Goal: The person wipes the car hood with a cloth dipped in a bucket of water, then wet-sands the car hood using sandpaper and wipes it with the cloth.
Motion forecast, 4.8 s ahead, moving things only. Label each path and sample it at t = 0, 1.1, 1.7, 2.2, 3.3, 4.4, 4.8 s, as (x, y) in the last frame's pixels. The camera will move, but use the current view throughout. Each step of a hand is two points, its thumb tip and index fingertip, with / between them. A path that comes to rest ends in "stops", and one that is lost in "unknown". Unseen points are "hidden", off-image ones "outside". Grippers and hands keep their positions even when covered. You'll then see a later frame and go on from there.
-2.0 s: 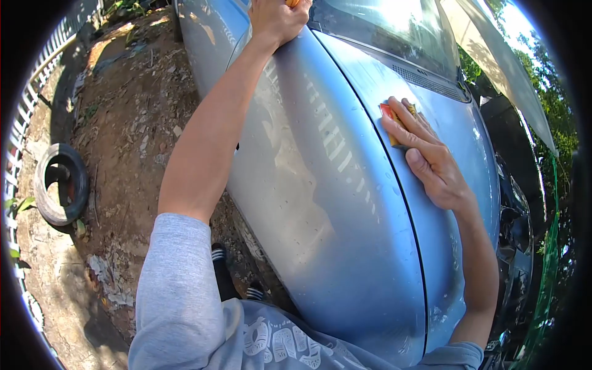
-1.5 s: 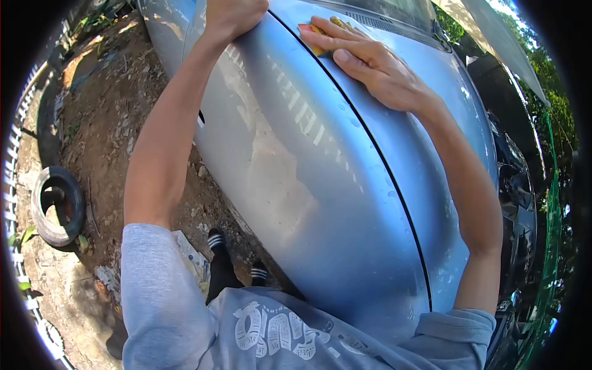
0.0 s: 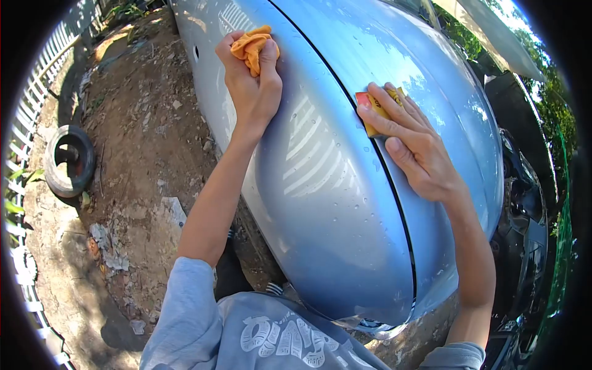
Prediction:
orange cloth: (253, 47) hidden (229, 59) (233, 61) (241, 70) outside outside
yellow sandpaper sheet: (379, 109) (390, 150) (422, 262) (422, 259) outside outside outside
left hand: (271, 41)/(244, 35) (257, 47)/(242, 37) (255, 44)/(238, 34) (257, 58)/(225, 47) (254, 79)/(240, 46) outside outside
right hand: (374, 119)/(353, 90) (409, 193)/(390, 166) (416, 289)/(411, 271) (422, 287)/(413, 266) outside outside outside

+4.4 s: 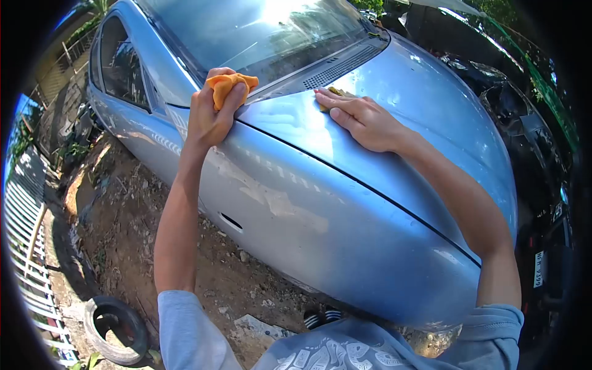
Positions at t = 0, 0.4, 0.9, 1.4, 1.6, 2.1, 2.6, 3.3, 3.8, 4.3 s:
orange cloth: (228, 88) (212, 84) (213, 78) (208, 82) (207, 82) (214, 90) (225, 94) (214, 85) (218, 87) (224, 94)
yellow sandpaper sheet: (331, 97) (286, 101) (271, 110) (319, 113) (330, 122) (335, 113) (320, 124) (280, 102) (280, 103) (365, 147)
left hand: (243, 86)/(237, 77) (226, 81)/(214, 72) (229, 83)/(215, 77) (221, 80)/(225, 81) stops
right hand: (321, 109)/(309, 95) (298, 123)/(281, 105) (283, 133)/(261, 111) (335, 135)/(313, 115) (341, 158)/(323, 134) (322, 83)/(318, 62) (303, 149)/(307, 86) (248, 121)/(262, 64) (258, 126)/(275, 66) (333, 166)/(336, 91)

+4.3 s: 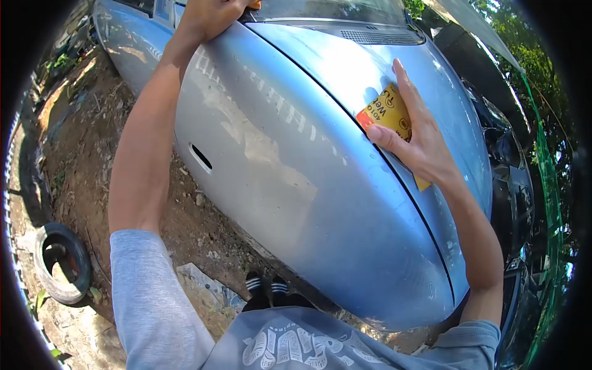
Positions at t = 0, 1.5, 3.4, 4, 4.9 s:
orange cloth: (253, 4) hidden hidden hidden outside
yellow sandpaper sheet: (391, 118) (447, 212) hidden (458, 253) (359, 81)
left hand: outside (383, 71)/(331, 44) unknown
right hand: (358, 123)/(381, 51) (434, 234)/(458, 160) unknown

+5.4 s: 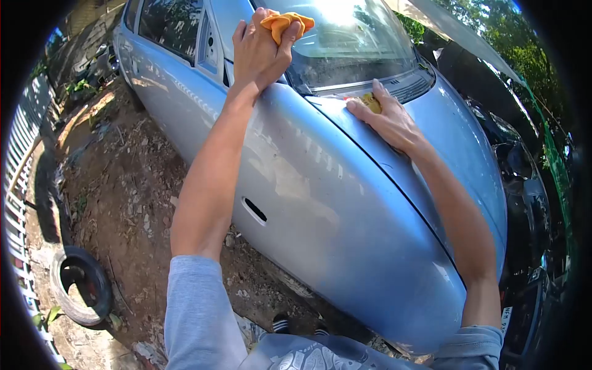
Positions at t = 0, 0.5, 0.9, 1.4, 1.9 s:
orange cloth: (288, 25) (284, 26) (283, 26) (286, 29) (291, 57)
yellow sandpaper sheet: (368, 104) (347, 97) (366, 96) (409, 139) (433, 173)
left hand: (297, 27)/(272, 14) (298, 30)/(303, 28) (298, 29)/(274, 15) (296, 33)/(272, 18) (304, 52)/(284, 47)
right hand: (348, 105)/(378, 86) (316, 99)/(358, 70) (351, 98)/(388, 81) (411, 128)/(424, 118) (444, 164)/(441, 147)

